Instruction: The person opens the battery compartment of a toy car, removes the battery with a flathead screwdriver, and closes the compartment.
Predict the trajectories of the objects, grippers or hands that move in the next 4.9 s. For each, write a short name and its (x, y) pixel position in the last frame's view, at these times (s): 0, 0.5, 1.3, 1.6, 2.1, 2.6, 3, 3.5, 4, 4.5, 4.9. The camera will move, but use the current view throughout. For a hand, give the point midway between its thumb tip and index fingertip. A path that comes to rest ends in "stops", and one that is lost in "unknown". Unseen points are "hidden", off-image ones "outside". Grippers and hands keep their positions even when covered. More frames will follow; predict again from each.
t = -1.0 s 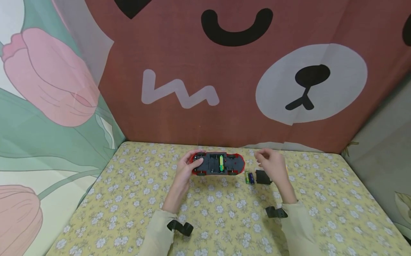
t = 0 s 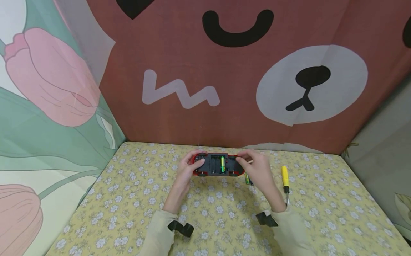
green AA battery: (223, 164) (224, 165) (225, 166) (226, 168) (226, 168) (228, 165) (234, 162) (241, 159) (247, 157) (251, 156) (253, 156)
right hand: (238, 158) (229, 161) (228, 163) (228, 164) (227, 165) (229, 160) (235, 156) (243, 151) (250, 148) (254, 148) (255, 148)

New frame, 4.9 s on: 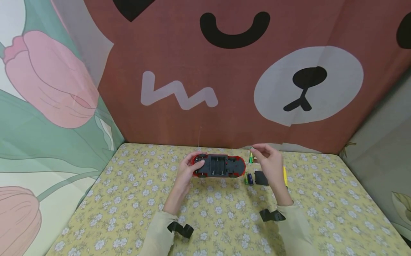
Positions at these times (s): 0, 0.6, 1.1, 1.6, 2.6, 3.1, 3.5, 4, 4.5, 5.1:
green AA battery: (251, 156) (253, 158) (255, 160) (257, 162) (257, 170) (255, 178) stops
right hand: (253, 148) (255, 149) (257, 153) (259, 154) (258, 163) (257, 170) (256, 171) (255, 173) (255, 173) (259, 171)

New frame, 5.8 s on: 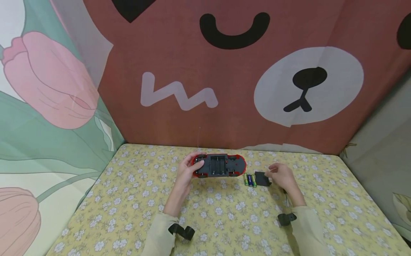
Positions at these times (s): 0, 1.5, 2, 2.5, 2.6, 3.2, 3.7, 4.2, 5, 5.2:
black battery cover: (262, 179) (264, 174) (266, 159) (251, 151) (245, 151) (226, 159) (221, 163) stops
right hand: (270, 172) (272, 171) (273, 155) (259, 147) (254, 147) (232, 152) (226, 157) stops

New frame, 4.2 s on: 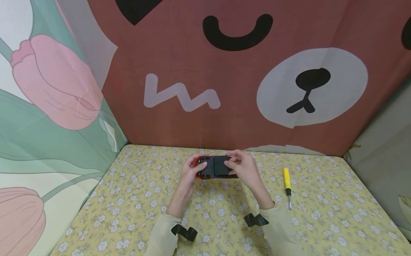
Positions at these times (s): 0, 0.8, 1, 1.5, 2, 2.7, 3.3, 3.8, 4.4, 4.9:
left hand: (208, 158) (208, 158) (207, 158) (207, 158) (206, 157) (207, 157) (207, 157) (207, 157) (205, 156) (197, 153)
right hand: (227, 159) (227, 160) (226, 159) (232, 155) (234, 156) (232, 159) (233, 159) (232, 158) (233, 157) (234, 155)

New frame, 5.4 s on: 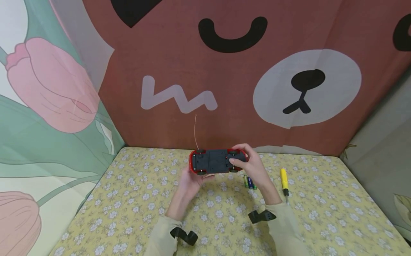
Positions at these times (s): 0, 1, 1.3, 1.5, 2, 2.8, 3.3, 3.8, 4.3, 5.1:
red toy car: (218, 161) (219, 162) (219, 162) (218, 162) (217, 160) (220, 159) (220, 160) (218, 160) (218, 168) (218, 174)
left hand: (201, 156) (213, 161) (212, 161) (211, 160) (212, 157) (217, 157) (217, 157) (216, 158) (216, 166) (216, 173)
right hand: (233, 154) (235, 150) (235, 150) (236, 149) (235, 150) (231, 153) (231, 152) (229, 156) (226, 164) (222, 173)

